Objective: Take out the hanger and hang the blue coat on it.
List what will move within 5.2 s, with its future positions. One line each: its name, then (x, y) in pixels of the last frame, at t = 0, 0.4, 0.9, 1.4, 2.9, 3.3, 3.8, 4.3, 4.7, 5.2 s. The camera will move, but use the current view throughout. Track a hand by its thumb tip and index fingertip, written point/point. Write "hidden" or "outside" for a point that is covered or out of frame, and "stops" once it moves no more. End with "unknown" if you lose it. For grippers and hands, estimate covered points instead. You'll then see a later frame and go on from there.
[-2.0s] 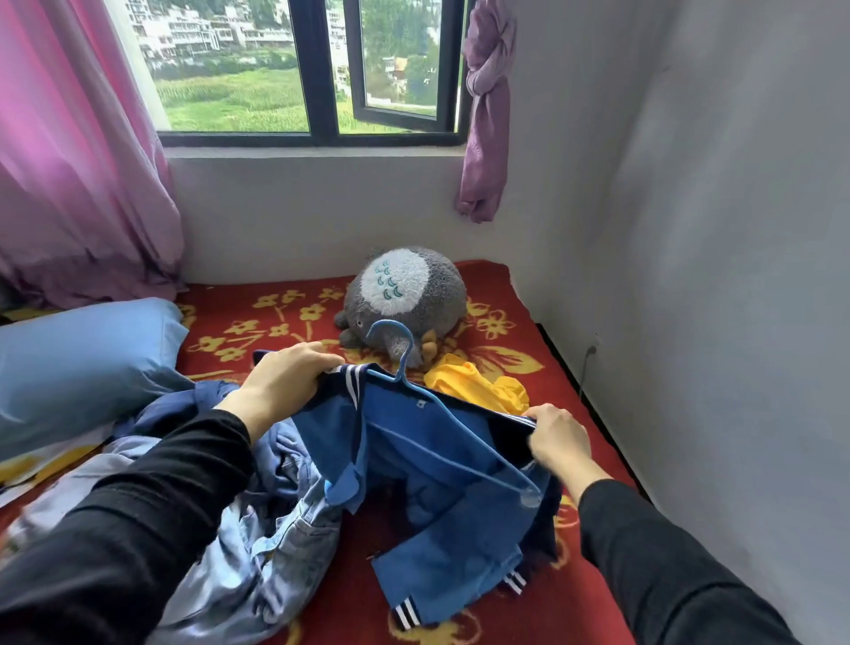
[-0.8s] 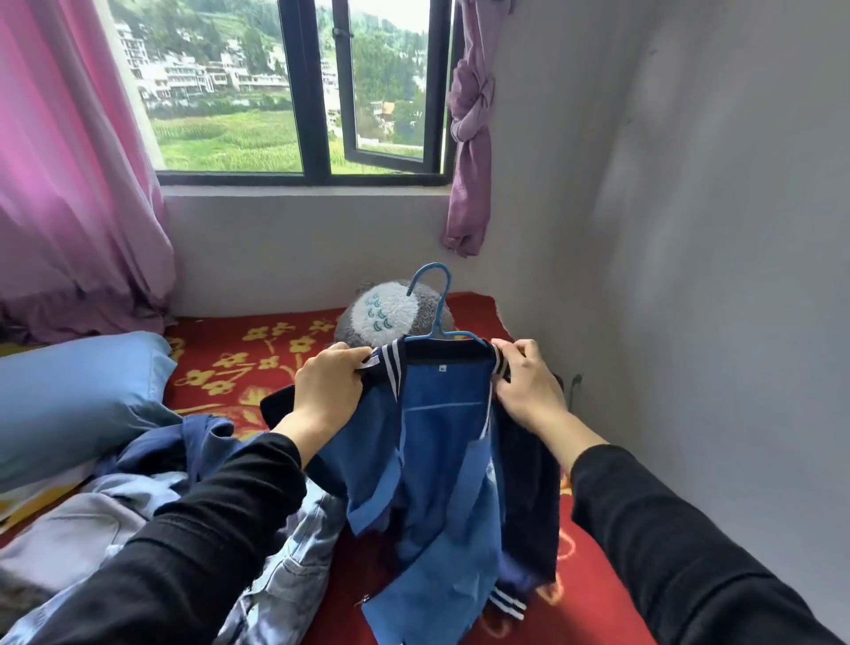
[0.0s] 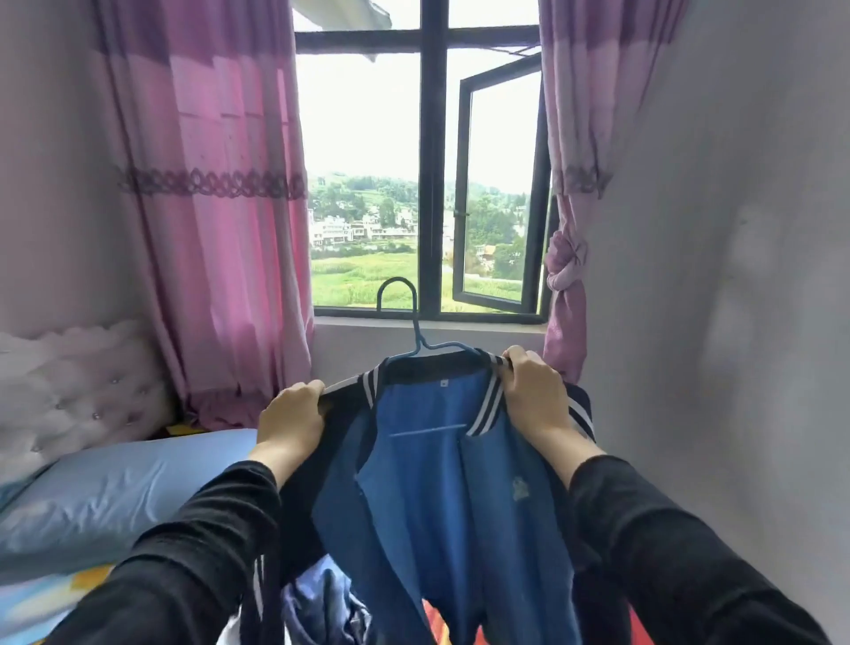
blue jacket with navy sleeves: (438, 505) (381, 550) outside hidden hidden hidden hidden hidden hidden hidden
blue hanger: (421, 346) (337, 346) outside hidden hidden hidden hidden hidden hidden hidden
left hand: (311, 399)/(317, 404) (185, 435)/(178, 436) unknown
right hand: (510, 359)/(511, 367) (433, 345)/(437, 358) outside unknown

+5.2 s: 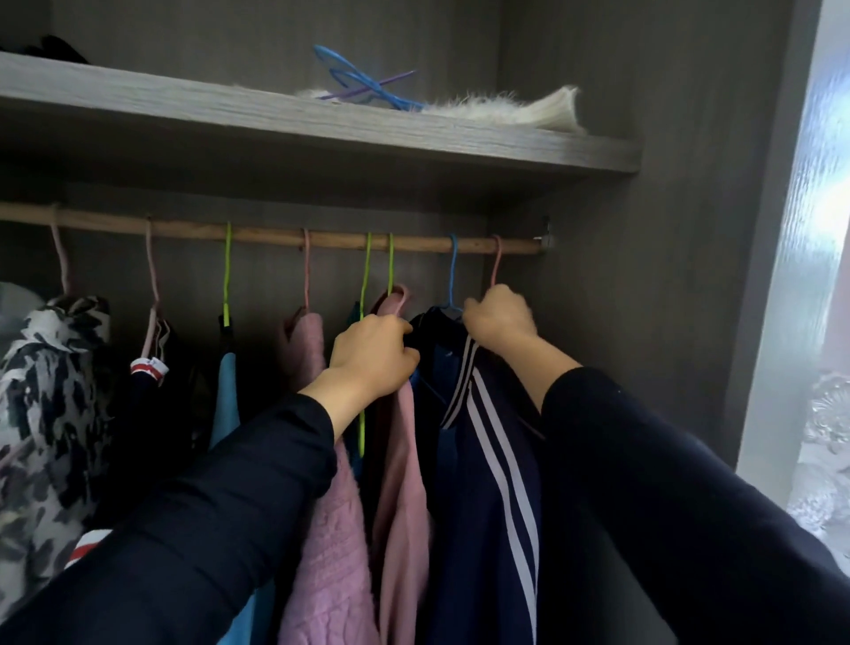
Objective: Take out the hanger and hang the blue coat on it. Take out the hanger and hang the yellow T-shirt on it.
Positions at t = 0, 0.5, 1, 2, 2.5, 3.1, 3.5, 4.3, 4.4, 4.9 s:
pink hanger: (494, 279) (503, 274) (526, 348) hidden hidden hidden hidden hidden hidden hidden
pink shirt: (401, 479) (422, 469) (430, 528) hidden hidden hidden hidden hidden hidden hidden
left hand: (408, 345)/(411, 318) (412, 337)/(405, 324) (451, 385)/(443, 369) unknown
right hand: (471, 299)/(478, 311) (505, 295)/(507, 291) (525, 362)/(524, 374) unknown

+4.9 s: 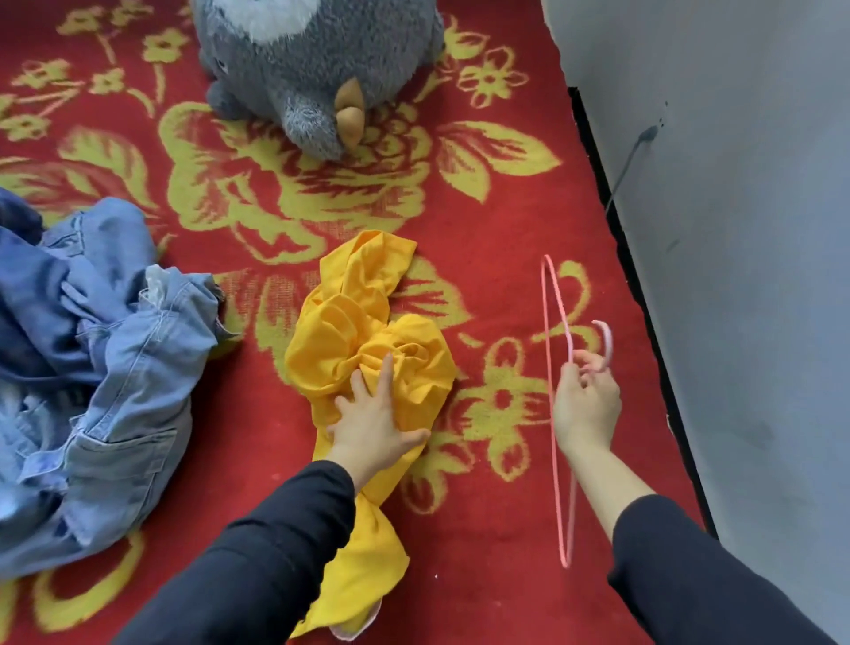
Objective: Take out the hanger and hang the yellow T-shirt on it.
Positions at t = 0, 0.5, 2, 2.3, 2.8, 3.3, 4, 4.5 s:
pink hanger: (563, 386) (475, 394) (322, 452) (218, 388) hidden hidden hidden hidden
yellow polo T-shirt: (365, 406) (302, 416) (229, 457) (214, 500) outside outside (137, 518) (39, 592)
left hand: (426, 430)/(387, 359) (238, 413)/(250, 415) (121, 486)/(119, 490) (50, 482)/outside unknown
right hand: (575, 365)/(565, 356) (447, 392)/(446, 392) (307, 483)/(294, 487) (209, 458)/(222, 473) unknown

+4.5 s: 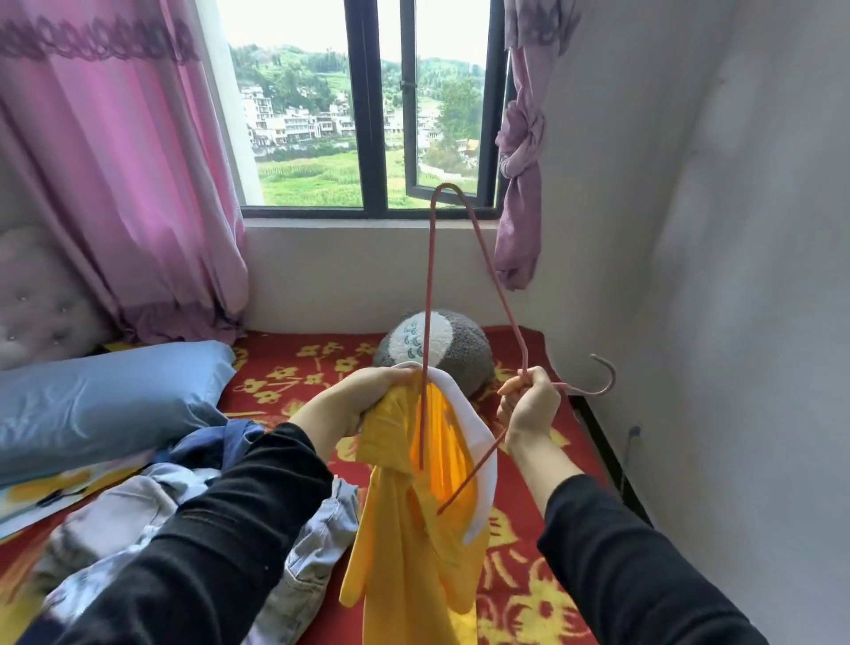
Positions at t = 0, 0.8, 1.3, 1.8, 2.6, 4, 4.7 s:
pink hanger: (505, 379) (509, 386) (455, 366) (428, 326) (410, 297) hidden hidden
yellow polo T-shirt: (418, 519) (433, 488) (432, 491) (413, 475) (426, 471) hidden hidden
left hand: (424, 374)/(430, 380) (344, 356)/(350, 354) (384, 368)/(382, 369) (398, 416)/(409, 407) (408, 451)/(408, 458) unknown
right hand: (519, 377)/(506, 392) (511, 379)/(514, 410) (444, 362)/(460, 380) (425, 314)/(427, 321) (410, 278)/(408, 281) unknown

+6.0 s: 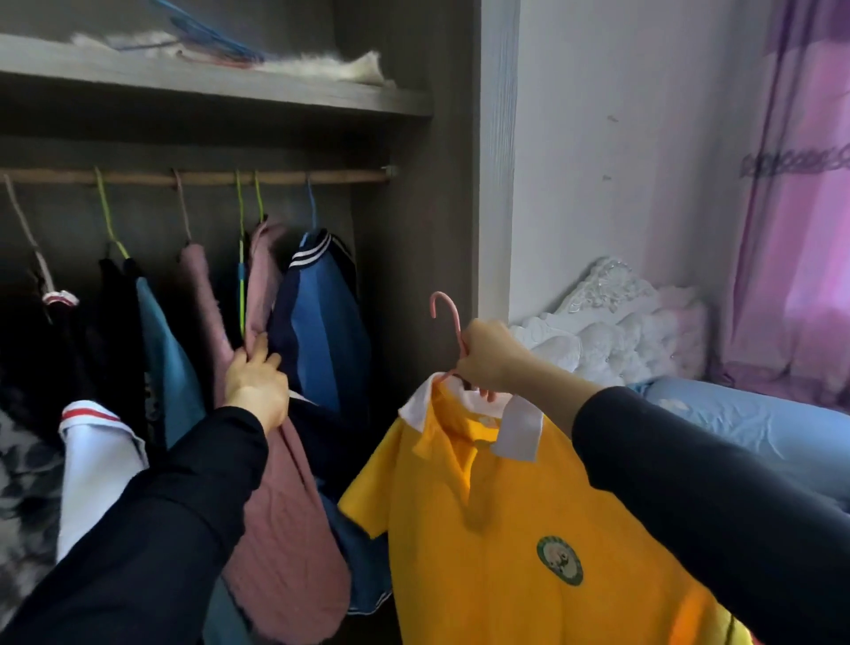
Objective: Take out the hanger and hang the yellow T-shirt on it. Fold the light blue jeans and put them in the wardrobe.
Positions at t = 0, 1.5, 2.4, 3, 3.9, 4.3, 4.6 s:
blue jacket with navy sleeves: (325, 392) (340, 325) (364, 466) hidden hidden hidden hidden
pink hanger: (462, 362) (358, 215) (364, 236) hidden hidden hidden hidden
yellow polo T-shirt: (518, 532) (406, 347) (399, 374) hidden hidden hidden hidden
pink shirt: (266, 332) (298, 348) (298, 348) hidden hidden hidden hidden
left hand: (279, 398)/(280, 375) (349, 269)/(341, 238) (405, 351)/(395, 311) (844, 562)/(820, 513) outside outside outside
right hand: (452, 360)/(459, 359) (354, 216)/(357, 217) (440, 324)/(440, 311) outside outside outside outside

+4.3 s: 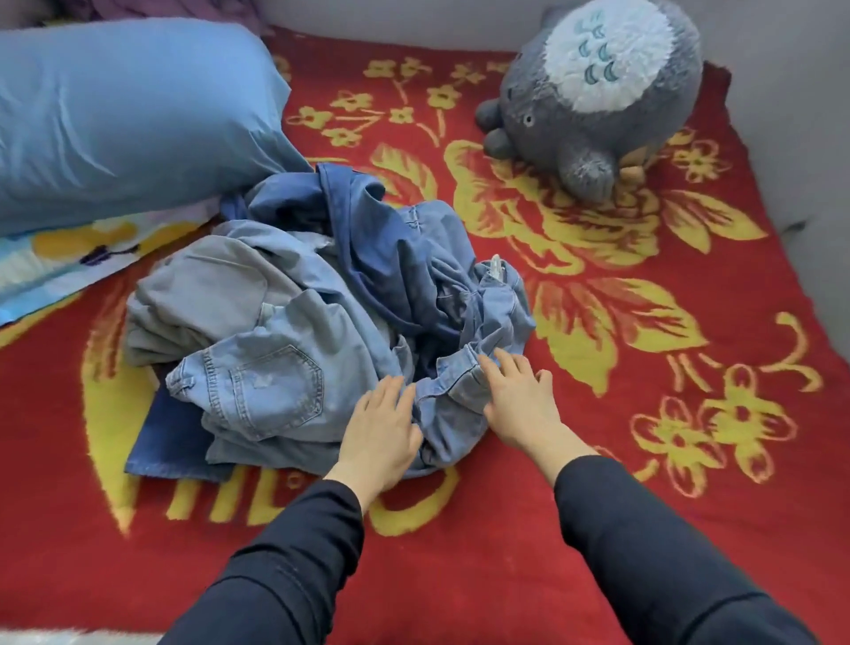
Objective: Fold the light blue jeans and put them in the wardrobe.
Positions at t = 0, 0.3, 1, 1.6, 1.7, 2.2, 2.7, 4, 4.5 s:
light blue jeans: (471, 359) (480, 374) (558, 341) (724, 308) (622, 291) (563, 249) (611, 288) (647, 411) (627, 416)
left hand: (415, 416)/(411, 376) (460, 432)/(445, 388) (499, 352)/(514, 362) unknown
right hand: (493, 397)/(483, 350) (506, 390)/(496, 378) (649, 311)/(679, 307) outside (704, 312)/(691, 255) (833, 93)/(782, 107) outside (630, 383)/(620, 350) (584, 386)/(576, 381)

